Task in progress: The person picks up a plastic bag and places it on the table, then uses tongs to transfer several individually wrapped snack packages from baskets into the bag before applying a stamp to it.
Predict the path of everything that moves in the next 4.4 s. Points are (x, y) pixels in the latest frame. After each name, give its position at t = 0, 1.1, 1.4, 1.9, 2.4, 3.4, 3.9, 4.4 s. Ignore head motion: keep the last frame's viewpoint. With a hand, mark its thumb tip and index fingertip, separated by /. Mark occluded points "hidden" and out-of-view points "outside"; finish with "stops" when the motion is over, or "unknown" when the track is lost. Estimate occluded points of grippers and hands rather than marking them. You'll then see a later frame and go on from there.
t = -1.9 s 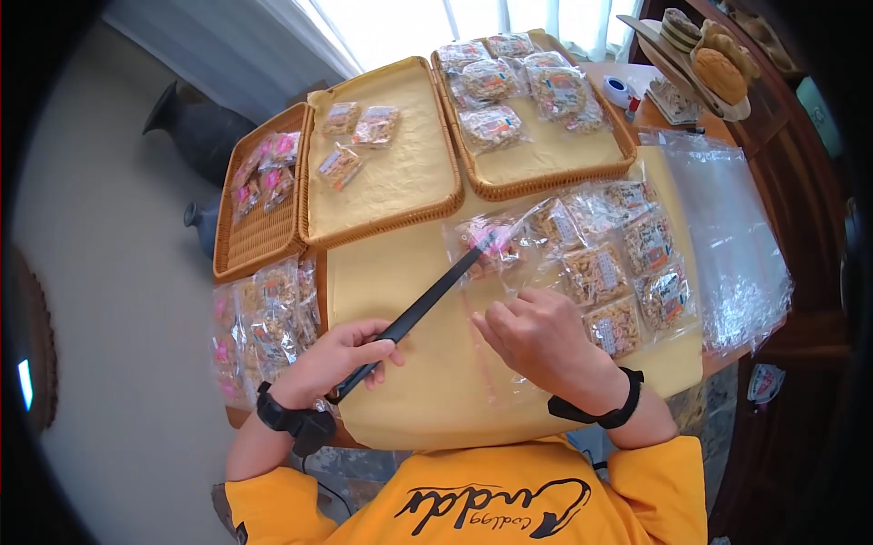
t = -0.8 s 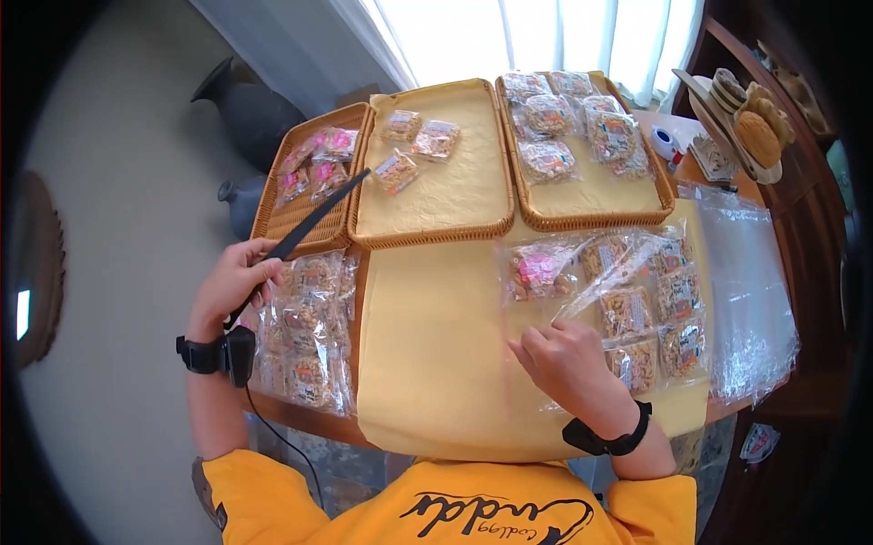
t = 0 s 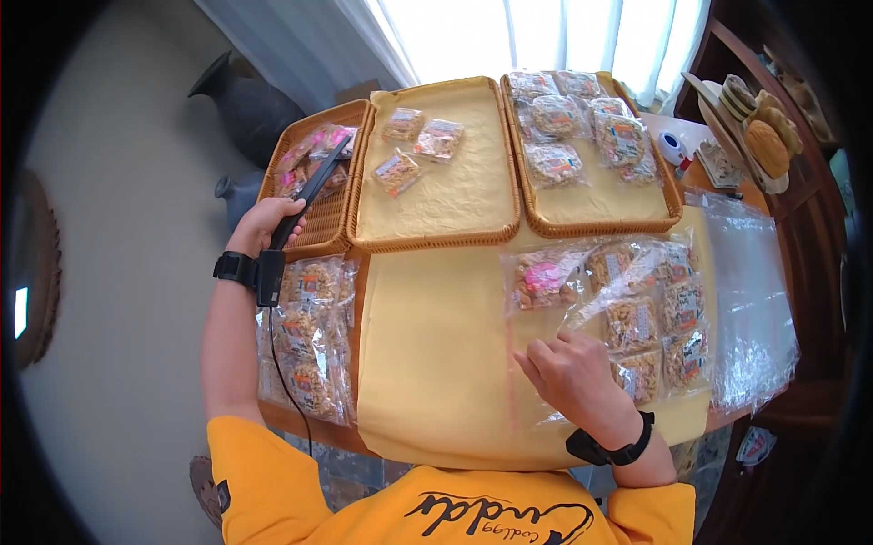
black tongs: (310, 191) (444, 375) (460, 363) (298, 269) (277, 242) (274, 229) (402, 387) (453, 340)
clear plastic bag of snack packs: (610, 319) (625, 324) (625, 322) (614, 325) (609, 323) (614, 322) (627, 328) (621, 329)
pink-label snack pack: (336, 140) (538, 326) (565, 320) stops
pink-label snack pack: (331, 180) (331, 180) (331, 180) (331, 180) (331, 180) (429, 271) (499, 337) (536, 388)
left hand: (302, 201)/(302, 212) (399, 398)/(408, 397) (436, 382)/(442, 374) (265, 304)/(275, 289) (262, 255)/(262, 267) (264, 248)/(275, 257) (356, 414)/(363, 413) (394, 326)/(409, 309)
right hand: (521, 357)/(546, 368) (528, 345)/(551, 364) (528, 349)/(548, 364) (527, 349)/(551, 365) (526, 348)/(548, 364) (527, 347)/(550, 364) (536, 339)/(561, 360) (536, 341)/(561, 361)

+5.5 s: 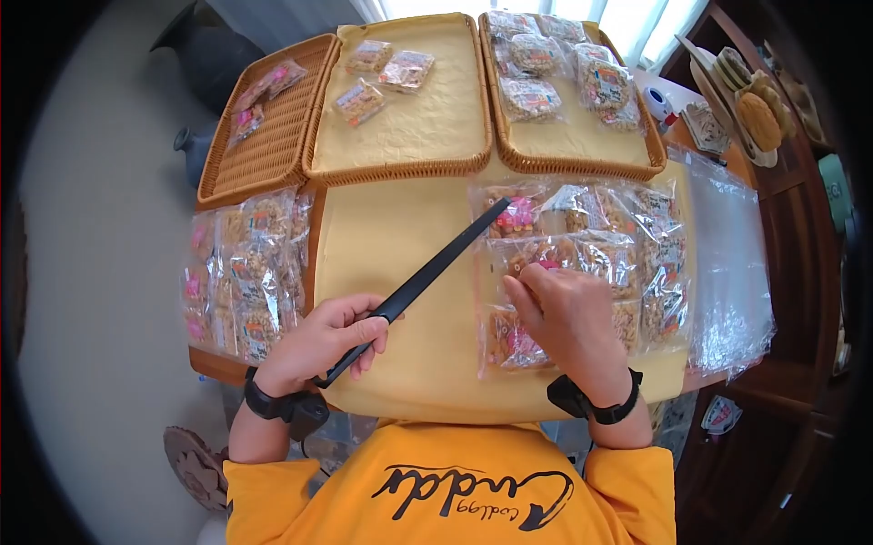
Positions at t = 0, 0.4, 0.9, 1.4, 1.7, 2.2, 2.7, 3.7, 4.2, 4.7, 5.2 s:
black tongs: (417, 283) (357, 192) (380, 134) stops
clear plastic bag of snack packs: (587, 270) (585, 267) (591, 266) (596, 265) (600, 268) (591, 267) (584, 276) (569, 273) stops
small red stamp: (668, 123) (668, 123) (668, 123) (668, 123) (668, 123) (668, 123) (668, 123) (668, 123) (665, 125) (562, 264) (524, 283)
small grey stamp cap: hidden hidden hidden hidden hidden hidden hidden hidden hidden (528, 276) (490, 292)
left hand: (384, 321)/(393, 322) (341, 254)/(340, 214) (411, 182)/(396, 167) (494, 219)/(487, 229) (507, 220)/(501, 227) (495, 220)/(491, 227) (480, 261)/(473, 269) (459, 270)/(455, 270) (460, 259)/(456, 268) (497, 289)/(485, 255) (498, 302)/(490, 280)
right hand: (511, 283)/(533, 296) (510, 283)/(530, 297) (511, 284)/(528, 295) (496, 274)/(514, 286) (498, 275)/(515, 288) (478, 302)/(495, 306) (690, 264)/(705, 241) (683, 270)/(699, 241) (664, 118)/(673, 117) (566, 271)/(556, 254) (518, 287)/(512, 273)

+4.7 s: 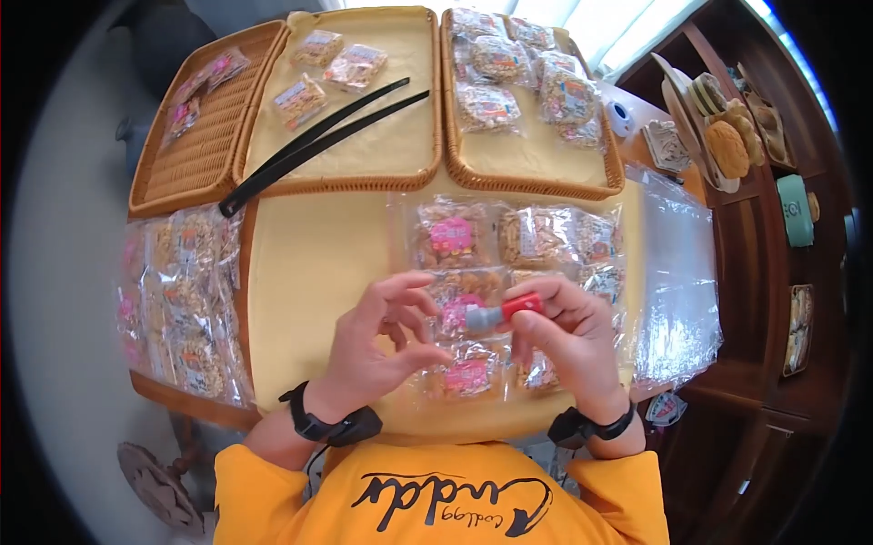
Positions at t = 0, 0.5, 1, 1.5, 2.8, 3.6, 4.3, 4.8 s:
small red stamp: (516, 308) (470, 320) (500, 301) (476, 314) (478, 334) (468, 345) (644, 156) (630, 143)
small grey stamp cap: (477, 317) (435, 327) (391, 279) (393, 277) (441, 332) (438, 333) hidden hidden
left hand: (443, 328)/(431, 291) (443, 338)/(435, 314) (398, 281)/(403, 282) (401, 281)/(404, 281) (433, 344)/(447, 316) (436, 338)/(457, 318) (391, 278)/(390, 253) (386, 281)/(382, 253)
right hand: (519, 314)/(508, 294) (465, 324)/(459, 307) (500, 314)/(505, 287) (481, 329)/(477, 305) (473, 346)/(472, 316) (463, 355)/(459, 325) (636, 153)/(640, 156) (649, 177)/(650, 183)

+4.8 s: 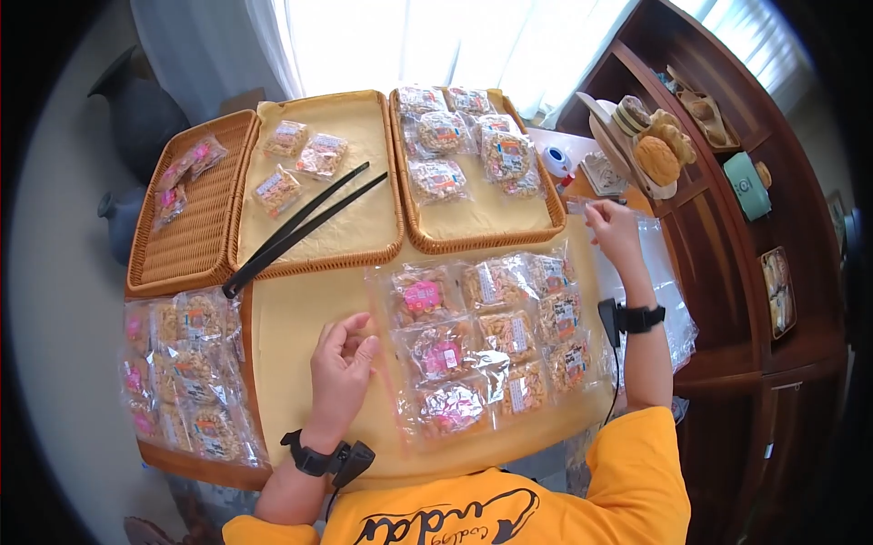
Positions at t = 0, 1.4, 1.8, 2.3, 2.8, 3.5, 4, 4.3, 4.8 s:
clear plastic bag of snack packs: (488, 339) (467, 352) (415, 379) (142, 390) (165, 377) (178, 373) stops
pink-label snack pack: (421, 294) (409, 300) (319, 319) (92, 326) (120, 331) (124, 330) hidden hidden hidden
pink-label snack pack: (442, 354) (417, 357) (346, 397) (103, 381) (127, 378) (126, 375) hidden hidden hidden
pink-label snack pack: (453, 407) (413, 417) (351, 471) (120, 436) (139, 423) (136, 417) hidden hidden hidden
left hand: (373, 340)/(367, 318) (368, 349)/(363, 354) (275, 395)/(268, 396) (78, 369)/(84, 378) (112, 367)/(115, 371) (85, 364)/(80, 355) (407, 378)/(407, 356) (401, 349)/(401, 340) (396, 353)/(401, 345)
right hand: (586, 208)/(589, 213) (567, 347)/(571, 370) (567, 366)/(572, 392) (205, 385)/(225, 404) (208, 384)/(233, 402) (321, 417)/(335, 410) (539, 370)/(545, 361) (635, 352)/(648, 337) (639, 341)/(640, 340)

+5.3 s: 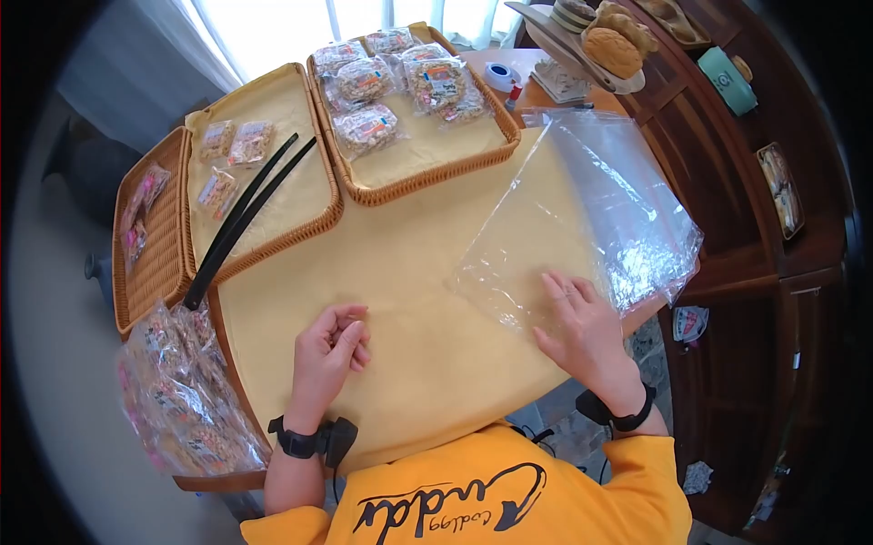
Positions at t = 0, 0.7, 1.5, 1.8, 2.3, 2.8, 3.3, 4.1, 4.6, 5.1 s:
black tongs: (244, 213) (244, 213) (244, 213) (250, 201) (332, 196) (359, 145) (358, 135) (307, 397) (375, 365) (423, 298)
clear plastic bag: (559, 232) (482, 267) (477, 267) (481, 266) (490, 263) (493, 264) (495, 262) (496, 267) (511, 282) (518, 279)
orange-label snack pack: (435, 82) (435, 82) (435, 82) (435, 82) (435, 82) (435, 82) (444, 81) (365, 301) (434, 262) (486, 221)
left hand: (357, 324)/(363, 313) (392, 354)/(405, 323) (270, 219)/(247, 194) (239, 239)/(223, 224) (318, 218)/(321, 233) (352, 155)/(346, 167) (351, 143)/(350, 156) (294, 443)/(299, 446) (363, 402)/(370, 405) (397, 338)/(402, 345)
right hand: (544, 325)/(549, 280) (444, 299)/(453, 301) (427, 286)/(437, 287) (429, 286)/(441, 287) (429, 289)/(441, 288) (427, 288)/(441, 288) (428, 289)/(441, 289) (429, 288)/(447, 294) (420, 318)/(436, 319) (420, 345)/(436, 339)

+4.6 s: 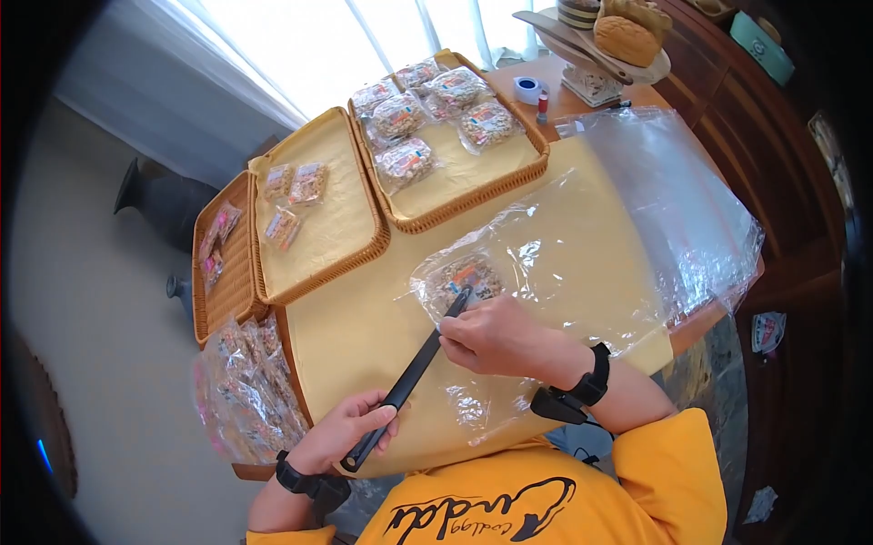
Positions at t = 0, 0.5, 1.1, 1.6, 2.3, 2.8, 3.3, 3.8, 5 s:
black tongs: (411, 377) (468, 314) (493, 289) (491, 291) (288, 290) (397, 185) (412, 179) (303, 387) (546, 293)
clear plastic bag: (539, 300) (540, 297) (546, 288) (548, 289) (536, 294) (534, 292) (537, 291) (529, 285) (553, 278)
orange-label snack pack: (464, 283) (516, 241) (547, 212) (556, 205) stops
orange-label snack pack: (486, 125) (486, 125) (486, 125) (486, 125) (486, 125) (486, 125) (480, 127) (358, 308) (588, 251)
left hand: (394, 409)/(403, 413) (430, 353)/(436, 360) (452, 330)/(457, 334) (447, 326)/(453, 330) (258, 330)/(268, 328) (377, 199)/(379, 210) (394, 189)/(396, 203) (280, 420)/(287, 420) (483, 337)/(486, 339)
right hand: (450, 336)/(464, 337) (443, 360)/(458, 355) (444, 347)/(463, 345) (443, 343)/(462, 341) (446, 335)/(462, 338) (446, 335)/(460, 336) (447, 335)/(459, 335) (444, 330)/(461, 333) (444, 325)/(462, 326)

